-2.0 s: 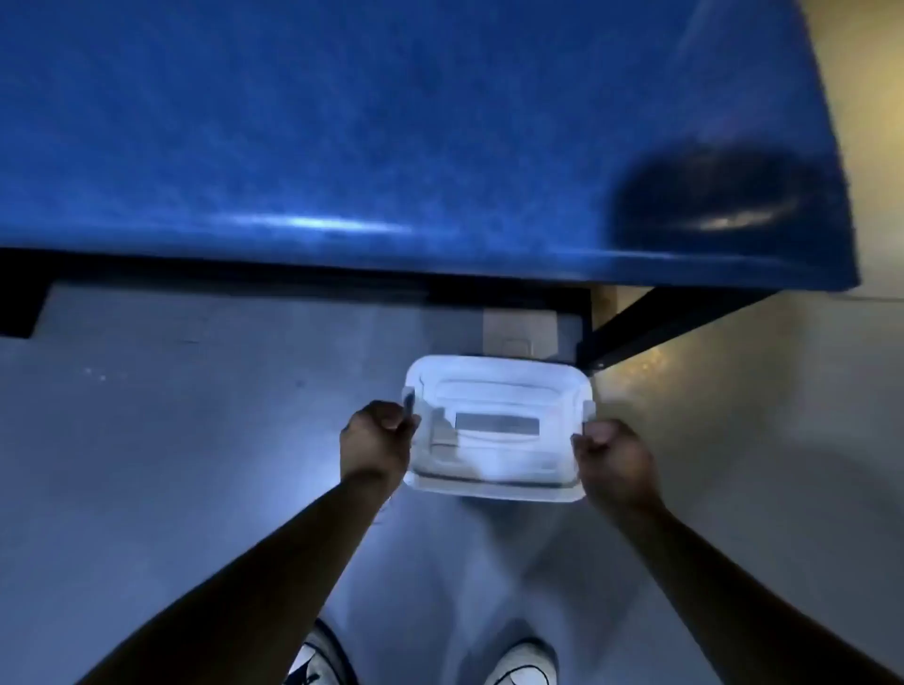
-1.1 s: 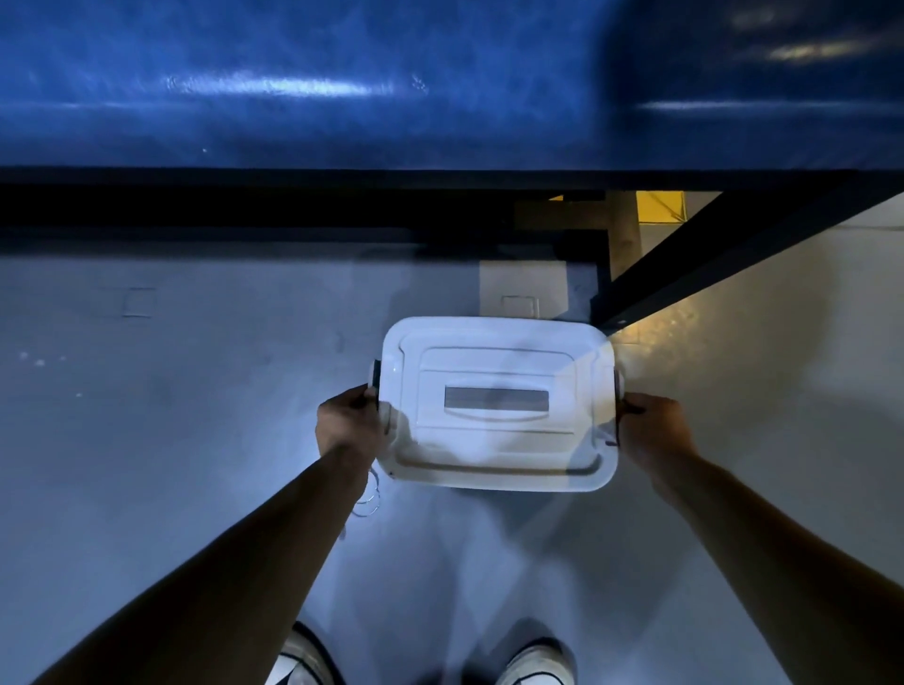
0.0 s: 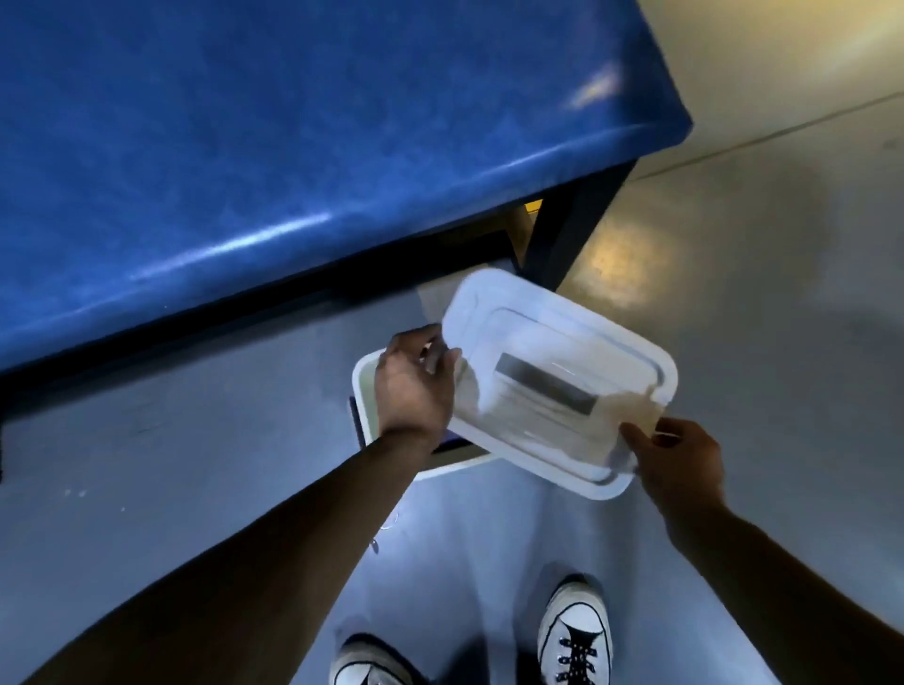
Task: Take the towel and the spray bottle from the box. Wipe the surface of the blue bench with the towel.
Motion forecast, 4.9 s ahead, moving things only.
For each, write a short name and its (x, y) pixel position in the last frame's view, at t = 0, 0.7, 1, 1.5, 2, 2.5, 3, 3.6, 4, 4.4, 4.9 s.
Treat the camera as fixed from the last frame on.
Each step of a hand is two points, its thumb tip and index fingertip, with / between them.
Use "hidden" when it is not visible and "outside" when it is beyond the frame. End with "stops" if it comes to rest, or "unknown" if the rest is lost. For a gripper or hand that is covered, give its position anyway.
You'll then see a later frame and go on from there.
white plastic box lid: (551, 384) (635, 397) (637, 390) stops
blue-purple towel: hidden hidden (438, 390) (438, 390) (438, 390) (441, 395) (483, 392) (510, 389) (573, 343) (352, 161) hidden
green spray bottle: hidden hidden (489, 380) (489, 380) (470, 391) (538, 390) (604, 421) (568, 443) (561, 447) stops
left hand: (448, 353)/(446, 339) (589, 360)/(581, 338) (610, 358)/(609, 333) (447, 392)/(455, 396) (439, 429)/(430, 414) (465, 436)/(450, 399) (464, 401)/(458, 394) (488, 412)/(489, 401) (516, 387)/(525, 369) (364, 338)/(370, 275) unknown
right hand: (612, 424)/(628, 429) (667, 461)/(666, 464) (671, 468)/(667, 475) (517, 404)/(517, 406) (479, 404)/(470, 362) (508, 424)/(539, 364) (577, 443)/(613, 405) (576, 473)/(599, 418) (631, 316)/(596, 354) (431, 80)/(391, 158) unknown

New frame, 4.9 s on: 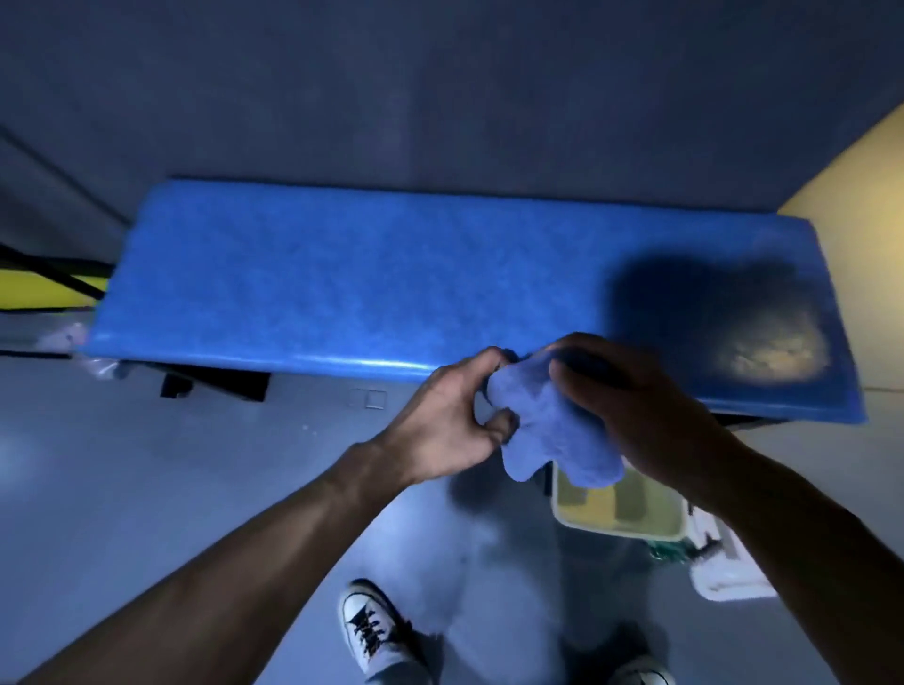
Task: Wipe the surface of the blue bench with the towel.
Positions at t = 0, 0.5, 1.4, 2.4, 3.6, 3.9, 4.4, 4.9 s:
blue-purple towel: (551, 419) (219, 309) (127, 252) (125, 296) (112, 263) (126, 313) (194, 203) (154, 275)
left hand: (507, 412)/(520, 391) (205, 345)/(198, 352) (100, 235)/(133, 239) (97, 250)/(129, 258) (88, 259)/(124, 262) (125, 276)/(129, 263) (124, 270)/(127, 258) (119, 272)/(125, 255)
right hand: (555, 372)/(545, 391) (219, 229)/(230, 245) (159, 225)/(186, 231) (111, 334)/(130, 298) (116, 302)/(120, 275) (110, 360)/(134, 321) (168, 219)/(187, 191) (161, 307)/(170, 281)

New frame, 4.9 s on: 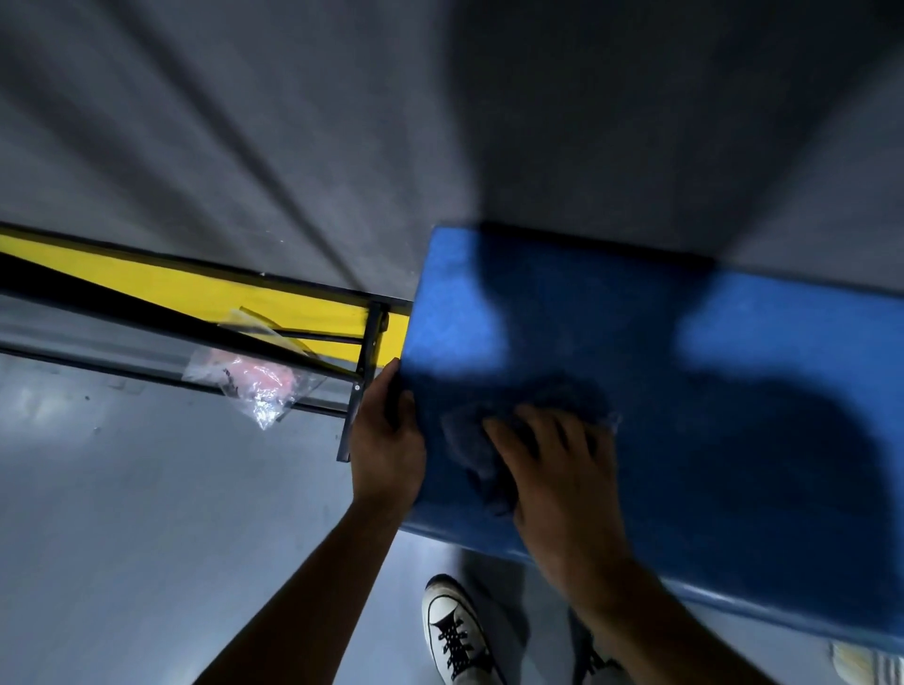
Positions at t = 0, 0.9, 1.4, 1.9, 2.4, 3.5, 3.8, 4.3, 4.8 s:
blue-purple towel: (516, 445) (563, 256) (563, 362) (572, 486) (589, 371) (611, 520) (630, 466) (680, 298) (681, 424)
left hand: (403, 390)/(407, 358) (441, 393)/(419, 346) (443, 392)/(420, 349) (482, 383)/(479, 337) (502, 383)/(508, 340) (597, 408)/(613, 368) (599, 420)/(600, 363) (591, 422)/(602, 353) (580, 421)/(604, 360)
right hand: (509, 488)/(497, 426) (536, 271)/(531, 233) (548, 376)/(562, 352) (549, 527)/(565, 463) (571, 396)/(592, 340) (601, 563)/(628, 501) (626, 504)/(635, 439) (675, 331)/(659, 281) (702, 454)/(674, 390)

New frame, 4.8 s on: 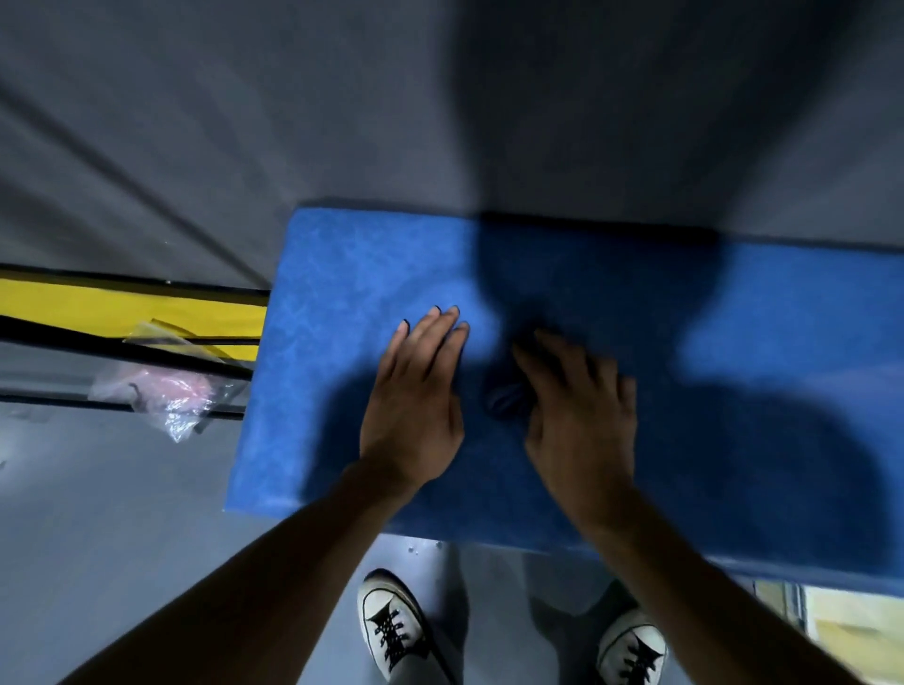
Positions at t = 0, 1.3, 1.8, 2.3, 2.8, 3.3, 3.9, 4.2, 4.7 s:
blue-purple towel: (530, 379) (598, 251) (618, 460) (650, 484) (666, 265) (693, 397) (729, 402) (762, 263) (768, 389)
left hand: (439, 387)/(456, 324) (507, 383)/(521, 339) (515, 391)/(521, 345) (567, 416)/(590, 372) (554, 423)/(590, 367) (569, 409)/(590, 369) (564, 413)/(590, 368) (650, 397)/(645, 364) (687, 404)/(706, 366)
right hand: (547, 405)/(525, 347) (608, 283)/(575, 251) (635, 508)/(594, 443) (655, 544)/(629, 487) (681, 301)/(641, 266) (712, 428)/(672, 385) (734, 417)/(706, 387) (764, 285)/(738, 254) (773, 400)/(759, 360)

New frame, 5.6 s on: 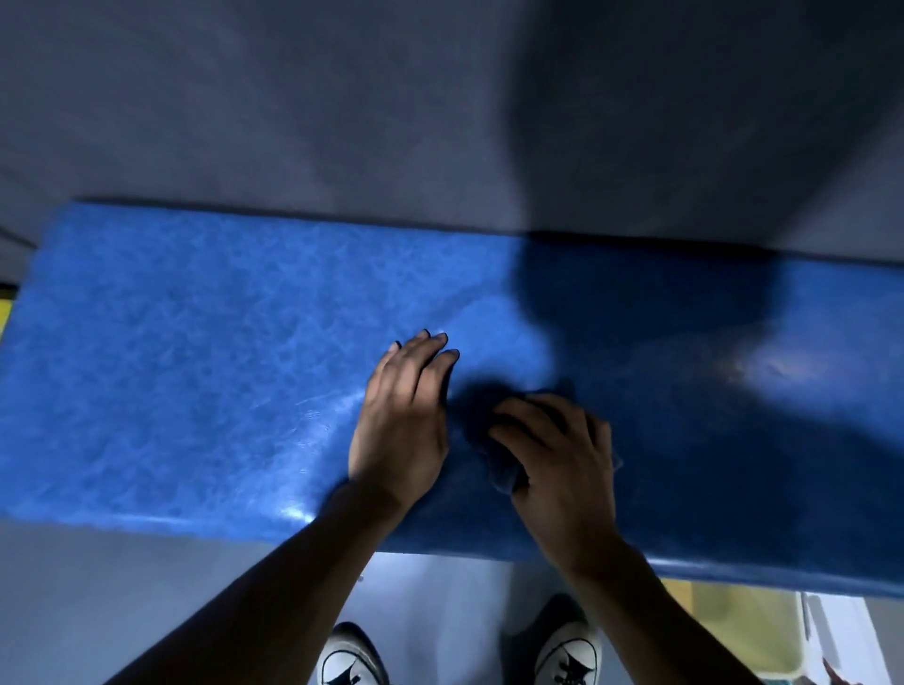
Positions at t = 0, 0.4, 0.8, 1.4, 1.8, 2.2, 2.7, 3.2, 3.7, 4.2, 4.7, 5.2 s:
blue-purple towel: (516, 441) (539, 302) (544, 268) (613, 549) (617, 470) (620, 336) (630, 288) (674, 551) (687, 445) (668, 290) (712, 402) (725, 488)
left hand: (427, 394)/(444, 354) (424, 391)/(443, 352) (438, 381)/(442, 353) (562, 400)/(563, 369) (541, 410)/(555, 360) (539, 405)/(558, 361) (546, 395)/(555, 363) (585, 392)/(582, 366) (594, 405)/(611, 365) (593, 404)/(614, 366) (605, 399)/(618, 366) (639, 412)/(650, 371)
right hand: (510, 453)/(494, 432) (542, 315)/(522, 295) (561, 285)/(532, 261) (619, 587)/(584, 546) (598, 511)/(582, 467) (621, 364)/(601, 325) (639, 315)/(612, 277) (686, 590)/(650, 543) (690, 479)/(662, 435) (664, 308)/(651, 289) (717, 433)/(697, 387) (714, 535)/(698, 481)

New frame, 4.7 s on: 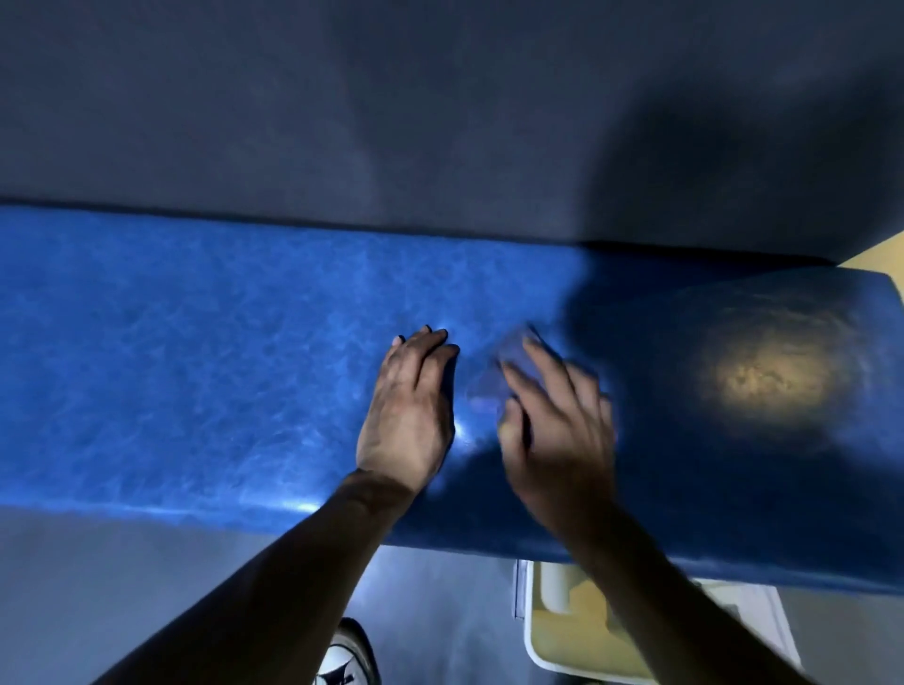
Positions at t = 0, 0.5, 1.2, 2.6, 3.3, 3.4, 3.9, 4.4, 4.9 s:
blue-purple towel: (516, 379) (529, 463) (542, 280) (607, 287) (665, 460) (691, 518) (704, 491) (692, 301) (723, 370)
left hand: (435, 381)/(447, 350) (462, 392)/(475, 353) (457, 389)/(472, 352) (533, 402)/(544, 366) (529, 404)/(542, 369) (533, 399)/(543, 372) (619, 423)/(609, 385) stops
right hand: (515, 407)/(507, 365) (511, 507)/(506, 457) (530, 288)/(527, 266) (594, 299)/(590, 266) (642, 492)/(647, 439) (669, 548)/(672, 488) (672, 511)/(683, 462) (672, 314)/(669, 282) (698, 381)/(704, 338)

